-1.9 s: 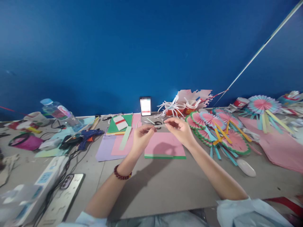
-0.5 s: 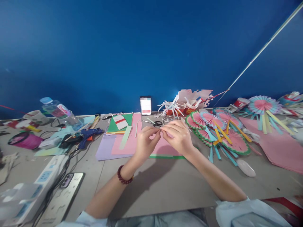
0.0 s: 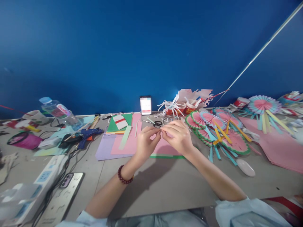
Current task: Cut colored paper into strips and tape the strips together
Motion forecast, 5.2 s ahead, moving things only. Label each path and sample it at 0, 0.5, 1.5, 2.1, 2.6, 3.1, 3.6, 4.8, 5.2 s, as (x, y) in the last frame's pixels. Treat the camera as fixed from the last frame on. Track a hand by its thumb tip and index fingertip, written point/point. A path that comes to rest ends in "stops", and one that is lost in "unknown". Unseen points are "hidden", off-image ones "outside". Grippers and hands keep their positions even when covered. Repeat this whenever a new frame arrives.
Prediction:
short pale green paper strip: hidden hidden (159, 122) (160, 123) (167, 133) (168, 135) (175, 154) stops
white tape backing strip: hidden hidden (187, 105) (174, 102) hidden hidden hidden hidden hidden
left hand: (160, 132)/(163, 132) (159, 132)/(163, 132) (153, 125)/(155, 127) (155, 126)/(156, 129) (161, 138)/(168, 137) (162, 141)/(168, 141) (165, 155)/(163, 157) (168, 160)/(171, 159) (170, 162)/(174, 158)
right hand: (164, 129)/(161, 132) (164, 129)/(160, 131) (192, 103)/(190, 105) (172, 103)/(172, 106) (165, 130)/(164, 138) (173, 139)/(174, 139) (179, 151)/(181, 154) (179, 154)/(179, 156) (179, 154)/(180, 156)

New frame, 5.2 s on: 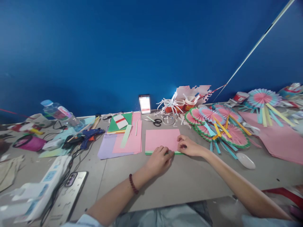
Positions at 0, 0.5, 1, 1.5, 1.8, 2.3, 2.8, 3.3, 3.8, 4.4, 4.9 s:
left hand: (170, 158)/(175, 155) (166, 154)/(173, 151) (170, 159)/(175, 153) (169, 158)/(174, 153) (169, 159)/(174, 153) (170, 161)/(173, 154) (170, 161)/(174, 154) (170, 160)/(174, 153) (170, 161)/(173, 153) (170, 160)/(174, 153) (171, 166)/(170, 165)
right hand: (179, 151)/(181, 152) (178, 150)/(180, 152) (179, 149)/(180, 152) (179, 150)/(180, 152) (179, 149)/(179, 152) (178, 150)/(180, 152) (179, 150)/(182, 152) (178, 150)/(182, 152) (185, 150)/(188, 150) (180, 167)/(171, 155) (188, 162)/(183, 152)

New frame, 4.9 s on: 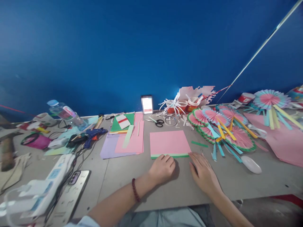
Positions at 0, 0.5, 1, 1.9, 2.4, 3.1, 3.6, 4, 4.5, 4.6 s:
pink paper sheet with green border: (169, 143) (168, 144) (168, 143) (165, 144) (164, 151) (166, 153) (166, 154) (166, 153) (164, 145) (164, 144)
left hand: (173, 167)/(172, 166) (175, 168)/(172, 167) (174, 168)/(172, 168) (159, 149)/(158, 144) (164, 151)/(159, 138) (162, 150)/(162, 139) (161, 150)/(161, 141) (161, 151)/(161, 141) (148, 134)/(150, 131) (142, 129)/(144, 127)
right hand: (191, 164)/(185, 154) (191, 159)/(188, 150) (185, 137)/(186, 131) (178, 157)/(173, 150) (179, 153)/(179, 145) (188, 165)/(185, 150) (166, 146)/(162, 137) (160, 131)/(157, 126) (170, 124)/(169, 122) (170, 123)/(169, 122)

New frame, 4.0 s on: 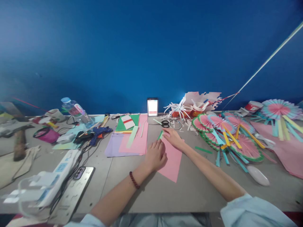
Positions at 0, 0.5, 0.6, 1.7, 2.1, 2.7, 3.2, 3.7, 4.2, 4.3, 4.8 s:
pink paper sheet with green border: (169, 156) (168, 147) (168, 146) (159, 139) (159, 139) (153, 139) (156, 137) stops
long pale green paper strip: (132, 137) (132, 137) (132, 137) (132, 137) (132, 137) (132, 137) (130, 140) (126, 138) (125, 140) (132, 134) (137, 136)
left hand: (165, 154)/(165, 143) (153, 135)/(155, 132) (147, 131)/(149, 129) (137, 123)/(138, 124) (138, 122)/(138, 124) (125, 131)/(126, 131) (122, 130)/(123, 132) (122, 129)/(124, 129) (124, 131)/(126, 129) stops
right hand: (164, 134)/(162, 129) (174, 127)/(173, 125) (175, 127)/(174, 125) (171, 129)/(171, 129) (172, 129)/(171, 128) (154, 142)/(149, 137) (133, 131)/(130, 129) (136, 129)/(132, 127) (136, 130)/(135, 131) (140, 129)/(137, 130) (146, 127)/(143, 128)

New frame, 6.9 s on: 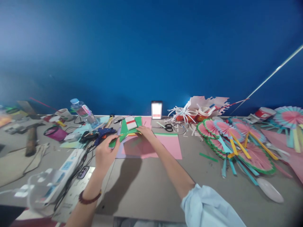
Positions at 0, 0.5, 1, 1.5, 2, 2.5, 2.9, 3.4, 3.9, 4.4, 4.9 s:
green paper sheet: (119, 137) (138, 128) (165, 142) (168, 151) (168, 147) (168, 146) (167, 146) (166, 144) (162, 146) (151, 137) (147, 136)
left hand: (118, 140)/(118, 137) (125, 131)/(123, 129) (151, 141)/(151, 138) (150, 148)/(157, 149) (152, 150)/(158, 148) (155, 151)/(159, 148) (155, 152)/(159, 147) (151, 144)/(150, 142) (155, 148)/(157, 143) (145, 142)/(146, 136) (141, 140)/(141, 135)
right hand: (138, 133)/(135, 131) (149, 119)/(143, 124) (173, 140)/(176, 144) (179, 146)/(176, 149) (182, 150)/(174, 149) (182, 148)/(174, 147) (182, 149)/(174, 148) (182, 148)/(173, 144) (179, 147)/(172, 144) (173, 131)/(168, 129) (165, 127)/(167, 130)

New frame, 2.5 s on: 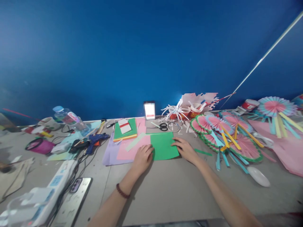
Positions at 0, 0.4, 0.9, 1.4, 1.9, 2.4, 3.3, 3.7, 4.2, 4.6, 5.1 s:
green paper sheet: (164, 146) (164, 146) (162, 145) (158, 147) (146, 139) (142, 138) (141, 135) (142, 136) (144, 137) stops
black-handled scissors: (161, 127) (161, 127) (161, 127) (161, 127) (161, 127) (160, 127) (168, 150) (170, 154) stops
left hand: (151, 153)/(155, 149) (152, 153)/(155, 149) (147, 146)/(146, 145) (151, 150)/(153, 144) (141, 145)/(141, 139) (137, 144)/(136, 138) (137, 143)/(134, 137) (137, 143)/(135, 137) (139, 145)/(137, 138) stops
right hand: (178, 146)/(171, 146) (178, 147)/(170, 147) (178, 146)/(169, 144) (175, 146)/(167, 144) (168, 130)/(163, 129) (159, 128)/(162, 130) (165, 157)/(167, 153) stops

